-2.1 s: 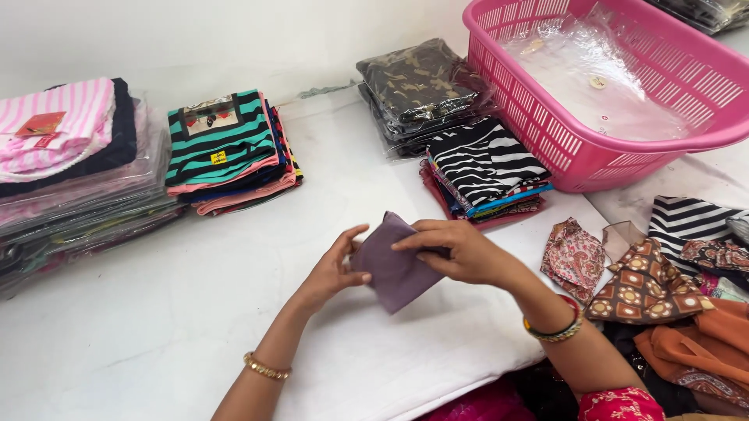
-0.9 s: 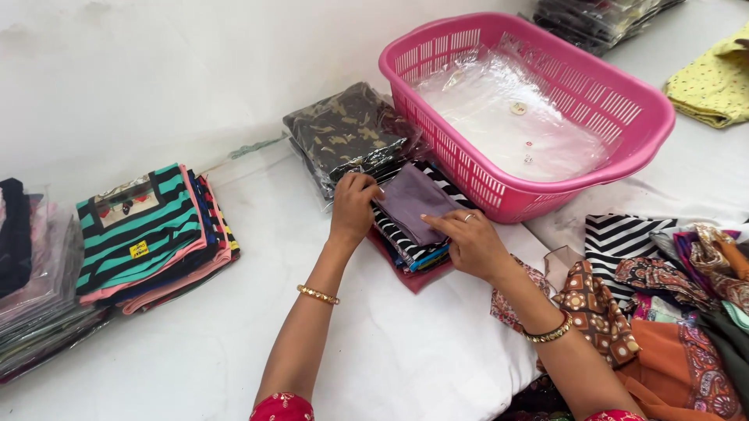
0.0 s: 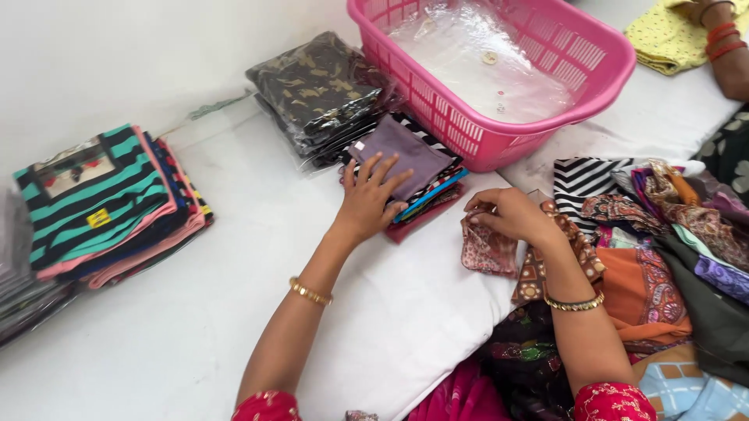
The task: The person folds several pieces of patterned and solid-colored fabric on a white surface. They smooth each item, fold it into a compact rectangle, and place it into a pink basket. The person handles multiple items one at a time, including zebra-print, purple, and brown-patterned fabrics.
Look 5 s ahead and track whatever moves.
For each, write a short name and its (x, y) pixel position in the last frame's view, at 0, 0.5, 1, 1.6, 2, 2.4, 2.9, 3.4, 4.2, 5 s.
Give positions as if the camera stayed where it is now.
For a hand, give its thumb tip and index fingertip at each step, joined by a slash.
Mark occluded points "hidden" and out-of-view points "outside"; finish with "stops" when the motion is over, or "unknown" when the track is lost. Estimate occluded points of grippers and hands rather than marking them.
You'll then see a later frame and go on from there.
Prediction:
pink paisley cloth: (488, 243) (360, 281) (271, 304) (218, 327) (235, 317) (228, 300) (217, 227) (241, 302) (239, 302) (224, 305)
left hand: (406, 206)/(409, 173) (313, 261)/(314, 256) (184, 329)/(185, 331) (83, 376)/(83, 347) (170, 352)/(162, 330) (247, 329)/(245, 328) (90, 261)/(84, 265) outside (143, 341)/(139, 347) (232, 300)/(213, 273)
right hand: (476, 223)/(467, 207) (360, 249)/(347, 228) (321, 263)/(308, 252) (324, 238)/(315, 228) (316, 253)/(308, 255) (324, 229)/(318, 227) (307, 165)/(306, 161) (359, 305)/(354, 299) (282, 236)/(283, 235) (237, 302)/(219, 269)

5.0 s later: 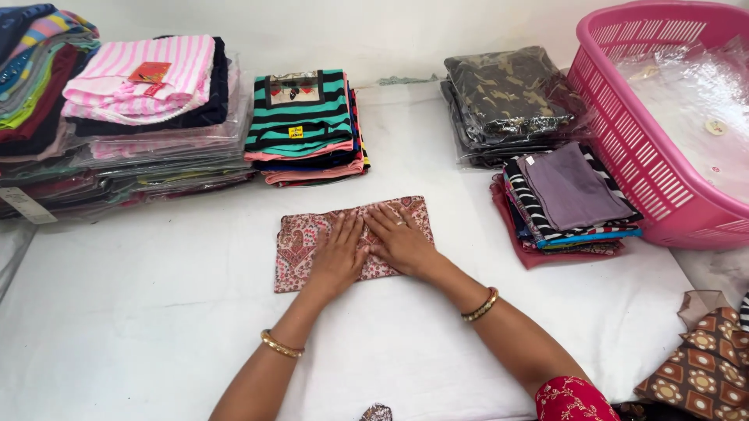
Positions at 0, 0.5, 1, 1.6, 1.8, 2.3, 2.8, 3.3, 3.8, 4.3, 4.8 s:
pink paisley cloth: (353, 243) (358, 243) (352, 244) (400, 243) (398, 243) (405, 239) (399, 242) (399, 239) (394, 246) (405, 247) (427, 209)
left hand: (366, 242)/(360, 214) (327, 241)/(313, 214) (303, 241)/(279, 244) (396, 220)/(387, 196) (417, 225)/(408, 205) (415, 242)/(408, 217) (392, 242)/(386, 214) (367, 225)/(354, 201) (374, 242)/(355, 206) (368, 241)/(351, 198) (399, 236)/(379, 192)
right hand: (368, 246)/(366, 213) (392, 242)/(392, 207) (396, 242)/(397, 207) (423, 208)/(421, 193) (423, 207)/(421, 196) (423, 220)/(425, 194) (409, 228)/(426, 199) (406, 227)/(418, 196) (393, 246)/(396, 214) (371, 303)/(368, 232) (441, 212)/(441, 174)

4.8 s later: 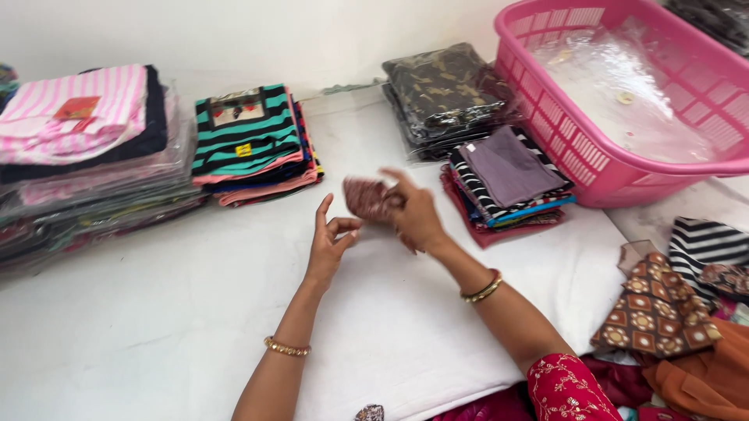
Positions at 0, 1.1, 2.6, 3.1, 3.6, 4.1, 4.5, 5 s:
pink paisley cloth: (377, 202) (502, 159) (516, 162) stops
brown checkered floral cloth: (652, 309) (652, 309) (636, 300) (526, 247) (333, 309) (337, 310) (341, 303) (389, 283)
left hand: (356, 233)/(331, 195) (355, 234)/(340, 205) (363, 236)/(362, 215) (361, 237)/(363, 222) (338, 219)/(358, 218) (351, 221)/(363, 218) (351, 223)/(360, 219) (365, 250)/(371, 245)
right hand: (392, 204)/(385, 168) (526, 166)/(551, 139) (625, 248)/(645, 215) (535, 242)/(533, 231) (389, 221)/(387, 217) (370, 251)/(367, 247) (370, 250)/(363, 249) (403, 201)/(397, 201)

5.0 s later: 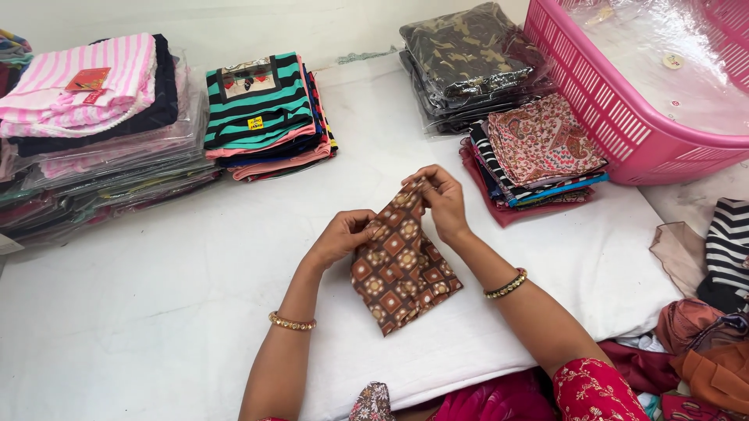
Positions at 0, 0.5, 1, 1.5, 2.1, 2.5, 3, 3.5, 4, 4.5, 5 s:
brown checkered floral cloth: (401, 263) (395, 221) (360, 208) (341, 256) (338, 253) (335, 242) (335, 234) (328, 239) (333, 237) stops
left hand: (377, 229)/(384, 225) (340, 225)/(341, 222) (244, 205)/(238, 184) (278, 227)/(272, 206) (259, 274)/(257, 257) (231, 272)/(218, 230) (209, 248)/(171, 222) (208, 271)/(200, 236) (259, 248)/(252, 225) (281, 264)/(276, 249) (310, 307)/(331, 283)
right hand: (417, 180)/(412, 180) (474, 145)/(474, 144) (480, 144)/(481, 140) (432, 184)/(429, 172) (430, 189)/(436, 182) (427, 193)/(437, 156) (442, 178)/(448, 153) (443, 184)/(446, 160) (422, 193)/(417, 170) (422, 203)/(399, 185) (417, 221)/(397, 211)

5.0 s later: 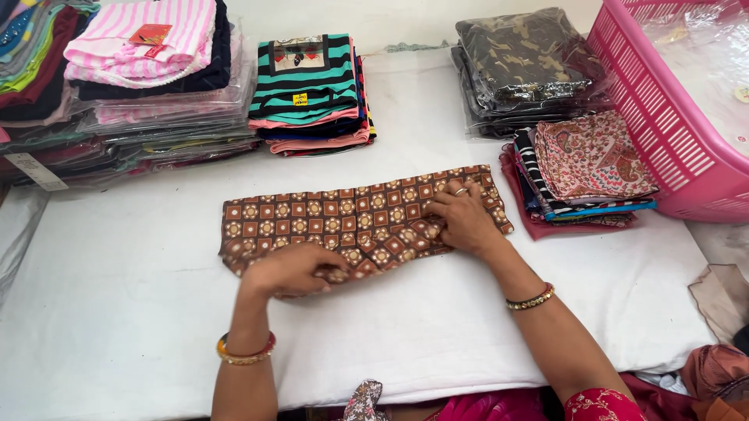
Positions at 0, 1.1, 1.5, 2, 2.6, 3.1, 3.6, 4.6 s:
brown checkered floral cloth: (363, 228) (360, 226) (361, 222) (352, 226) (357, 225) (357, 228) (424, 221) (432, 213)
left hand: (328, 293)/(351, 273) (273, 197)/(273, 192) (376, 245)/(378, 207) (226, 224)/(205, 205) (252, 239)/(234, 244) (241, 247)/(214, 225) (388, 202)/(376, 149) (373, 214)/(337, 171)
right hand: (445, 223)/(425, 210) (453, 191)/(451, 174) (425, 212)/(424, 181) (450, 196)/(456, 170) (458, 197)/(458, 179) (460, 200)/(458, 185) (481, 187)/(479, 175) (467, 201)/(464, 194)

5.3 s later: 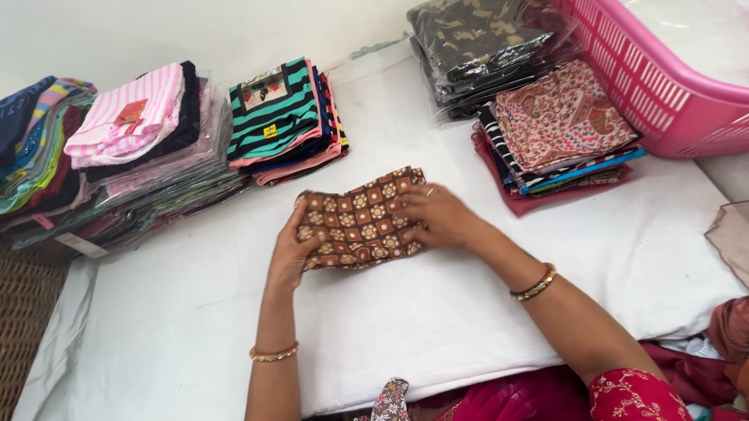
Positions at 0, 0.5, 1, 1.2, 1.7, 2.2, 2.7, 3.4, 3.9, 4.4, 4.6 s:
brown checkered floral cloth: (363, 221) (400, 218) (397, 213) (396, 217) (392, 212) (394, 222) (404, 236) (528, 126) (558, 131) (529, 131) (527, 133)
left hand: (326, 238)/(307, 200) (429, 217)/(410, 169) (431, 254)/(431, 228) (416, 242)/(416, 229) (426, 269)/(424, 251) (385, 220)/(382, 205) (398, 220)/(406, 200) (527, 78)/(520, 69) (553, 99)/(561, 83) (574, 162)/(590, 115) (570, 163)/(587, 114)
right hand: (406, 235)/(390, 213) (433, 193)/(426, 181) (421, 199)/(426, 177) (418, 188)/(425, 178) (399, 203)/(413, 169) (400, 211)/(388, 169) (408, 222)/(389, 169) (573, 139)/(589, 98) (594, 134)/(608, 103) (550, 175)/(562, 124) (549, 174)/(561, 122)

